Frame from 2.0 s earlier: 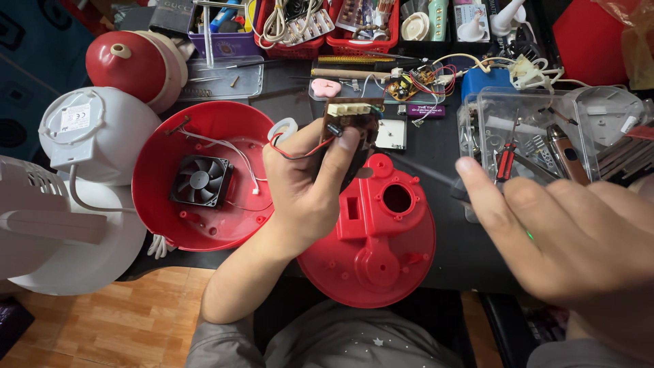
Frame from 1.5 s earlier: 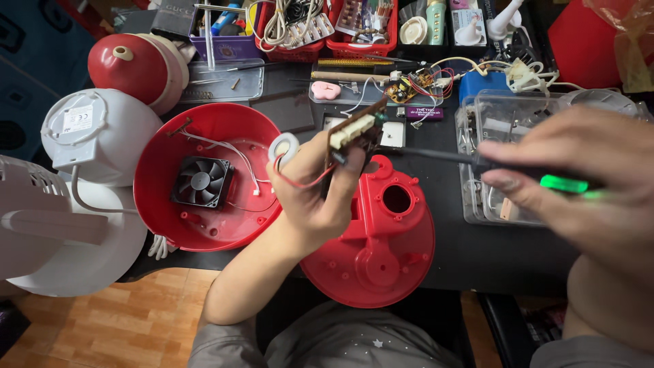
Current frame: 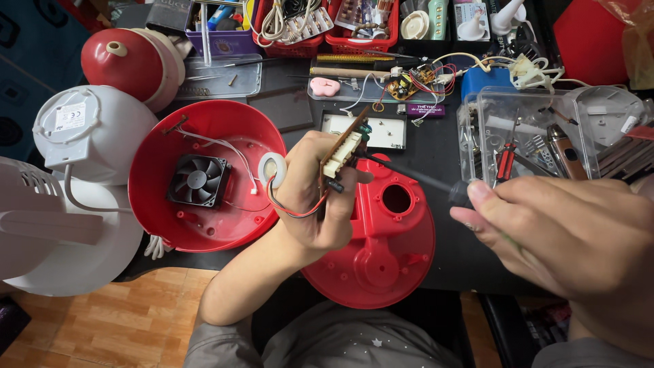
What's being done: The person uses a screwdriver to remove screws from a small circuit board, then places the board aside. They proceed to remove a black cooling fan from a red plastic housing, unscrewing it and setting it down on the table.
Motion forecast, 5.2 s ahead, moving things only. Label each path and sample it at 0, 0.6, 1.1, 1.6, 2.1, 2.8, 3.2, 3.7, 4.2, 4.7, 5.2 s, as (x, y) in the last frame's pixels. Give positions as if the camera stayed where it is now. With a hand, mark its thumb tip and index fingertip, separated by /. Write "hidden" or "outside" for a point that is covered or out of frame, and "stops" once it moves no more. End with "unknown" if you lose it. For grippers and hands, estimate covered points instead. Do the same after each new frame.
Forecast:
small circuit board with black bracket: (343, 151) (347, 153) (346, 140) (342, 141) (346, 153) (340, 156) (339, 162) (320, 215) (346, 211) (349, 213) (346, 189)
black and green screwdriver: (465, 194) (466, 204) (465, 207) (470, 174) (471, 169) (466, 166) (465, 166) (463, 184) (471, 178) (478, 190) (477, 193)
left hand: (344, 173)/(350, 161) (343, 176)/(353, 157) (342, 157)/(356, 144) (339, 160)/(349, 143) (343, 175)/(349, 159) (339, 182)/(346, 157) (337, 188)/(344, 162) (327, 242)/(348, 166) (363, 233)/(341, 164) (363, 211)/(349, 165) (351, 214)/(355, 146)
right hand: (460, 203)/(482, 194) (464, 218)/(479, 205) (456, 218)/(476, 220) (462, 189)/(484, 170) (472, 182)/(488, 165) (469, 174)/(482, 163) (468, 174)/(480, 165) (475, 182)/(490, 182) (479, 179)/(494, 181) (478, 200)/(496, 182) (468, 207)/(495, 186)

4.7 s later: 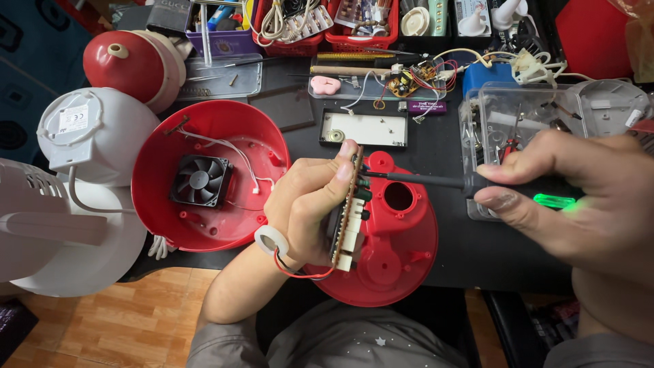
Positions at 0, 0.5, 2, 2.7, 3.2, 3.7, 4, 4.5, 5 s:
small circuit board with black bracket: (347, 210) (344, 186) (341, 140) (353, 129) (390, 142) (436, 146) (479, 44) (355, 53) (355, 78)
black and green screwdriver: (478, 185) (477, 189) (460, 204) (470, 201) (565, 114) (518, 112) (561, 25) (373, 12) (365, 27)
left hand: (362, 207)/(347, 161) (350, 211)/(353, 143) (335, 142)/(357, 129) (351, 136)/(373, 129) (397, 148)/(410, 133) (435, 191)/(442, 161) (405, 261)/(412, 205) (377, 319)/(383, 250) (366, 302)/(369, 249)
right hand: (478, 195)/(495, 177) (468, 202)/(494, 181) (460, 215)/(466, 225) (471, 222)/(469, 218) (507, 133)/(548, 113) (444, 145)/(498, 144) (467, 49)/(530, 50) (360, 51)/(374, 32) (353, 53)/(373, 34)

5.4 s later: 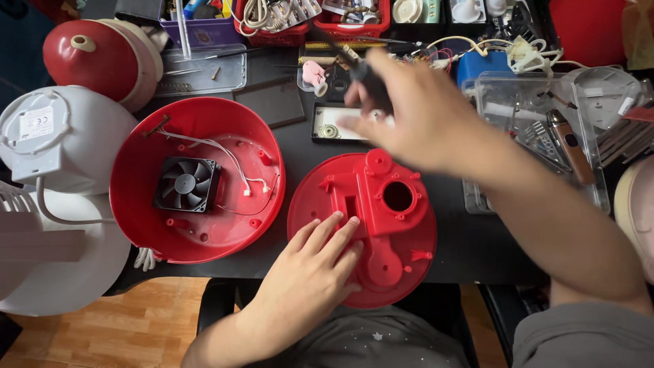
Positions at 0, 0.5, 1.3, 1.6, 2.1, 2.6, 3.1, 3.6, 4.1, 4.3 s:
black and green screwdriver: (368, 80) (495, 176) (506, 227) (456, 304) (406, 314) (411, 288) (435, 204) (604, 183) (593, 173) (574, 167)
red molded plastic cover plate: (362, 225) (374, 224) (393, 214) (394, 215) (392, 202) (389, 205) (391, 206) (465, 177) (422, 193) (412, 194)
red bowl-shaped housing with black fan: (197, 180) (197, 180) (197, 180) (202, 183) (206, 193) (209, 196) (213, 201) (273, 220) (372, 289) (408, 235)
left hand: (356, 286)/(354, 249) (367, 276)/(348, 275) (296, 236)/(263, 210) (252, 244)/(229, 256) (251, 256)/(228, 269) (254, 261)/(231, 272) (256, 266)/(231, 280) (293, 295)/(261, 304) (376, 328)/(353, 296) (360, 325)/(322, 293)
right hand: (339, 123)/(359, 99) (441, 218)/(472, 186) (451, 256)/(489, 236) (415, 302)/(449, 284) (396, 291)/(402, 288) (386, 300)/(414, 271) (418, 230)/(433, 202) (509, 194)/(569, 190) (484, 200)/(553, 187) (468, 199)/(538, 191)

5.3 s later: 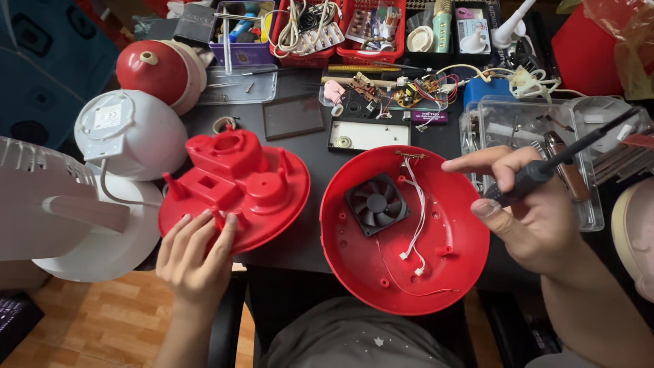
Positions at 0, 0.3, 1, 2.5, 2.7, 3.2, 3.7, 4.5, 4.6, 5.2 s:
black and green screwdriver: (535, 174) (542, 175) (536, 188) (418, 164) (417, 165) (407, 191) (402, 196) (405, 177) (405, 177) hidden
red bowl-shaped housing with black fan: (405, 229) (405, 229) (405, 229) (405, 229) (405, 229) (377, 221) stops
left hand: (217, 224)/(235, 217) (225, 233)/(245, 219) (248, 249)/(243, 230) (349, 301)/(305, 260) (348, 301)/(305, 261) (348, 300)/(305, 259) (360, 312)/(312, 249) (357, 288)/(321, 239) stops
right hand: (479, 199)/(506, 190) (488, 200)/(513, 193) (511, 211)/(511, 204) (411, 176)/(415, 165) (408, 177)/(410, 168) (410, 206)/(403, 201) (400, 211)/(413, 195) (412, 205)/(393, 202) (408, 203)/(390, 199) (409, 198)/(385, 195)

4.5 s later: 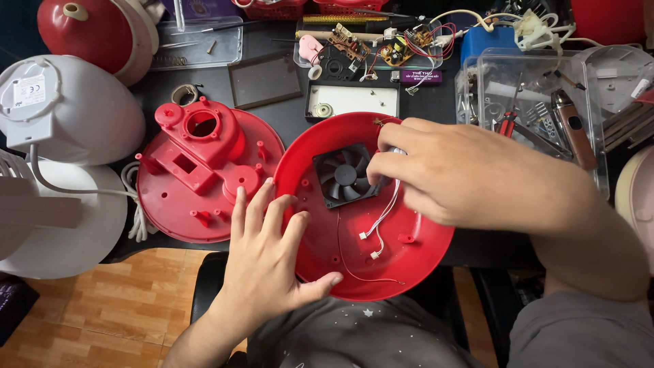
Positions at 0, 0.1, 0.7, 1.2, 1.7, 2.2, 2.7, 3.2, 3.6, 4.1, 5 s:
left hand: (343, 276)/(302, 224) (343, 276)/(302, 224) (342, 275)/(303, 225) (343, 275)/(303, 226) (343, 275)/(303, 226) (344, 274)/(302, 229) (343, 273)/(302, 228) (344, 274)/(303, 227) (344, 273)/(303, 228) (344, 269)/(298, 229) (363, 302)/(303, 238)
right hand: (402, 184)/(382, 181) (399, 182)/(378, 177) (399, 177)/(372, 174) (398, 176)/(367, 172) (403, 168)/(375, 157) (376, 190)/(372, 181) (385, 196)/(363, 194) (412, 179)/(391, 190) (407, 226)/(391, 199) (403, 192)/(411, 199) (392, 204)/(350, 208)

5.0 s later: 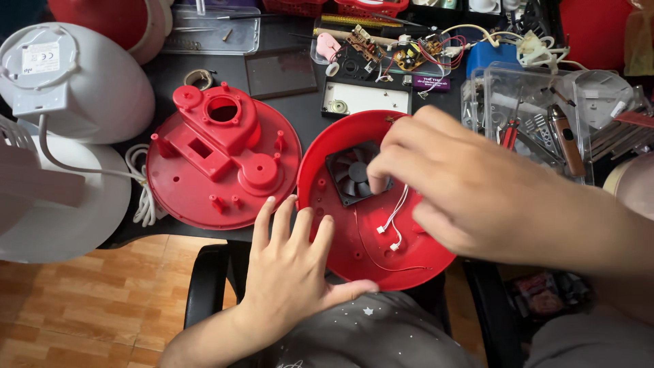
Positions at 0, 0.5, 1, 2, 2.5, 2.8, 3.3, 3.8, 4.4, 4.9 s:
black and green screwdriver: hidden (390, 169) hidden hidden hidden hidden hidden (356, 160) hidden hidden
left hand: (381, 287)/(322, 224) (383, 303)/(316, 230) (381, 302)/(314, 236) (381, 302)/(315, 239) (380, 300)/(317, 233) (381, 300)/(317, 229) (381, 300)/(319, 228) (381, 299)/(320, 225) (380, 299)/(318, 226) (379, 298)/(314, 238)
right hand: (424, 189)/(386, 190) (395, 179)/(415, 167) (388, 177)/(384, 184) (347, 204)/(358, 195) (367, 216)/(343, 208) (349, 197)/(336, 197) (344, 207)/(334, 201) (345, 191)/(341, 192) (359, 184)/(331, 196) (356, 188)/(331, 197)

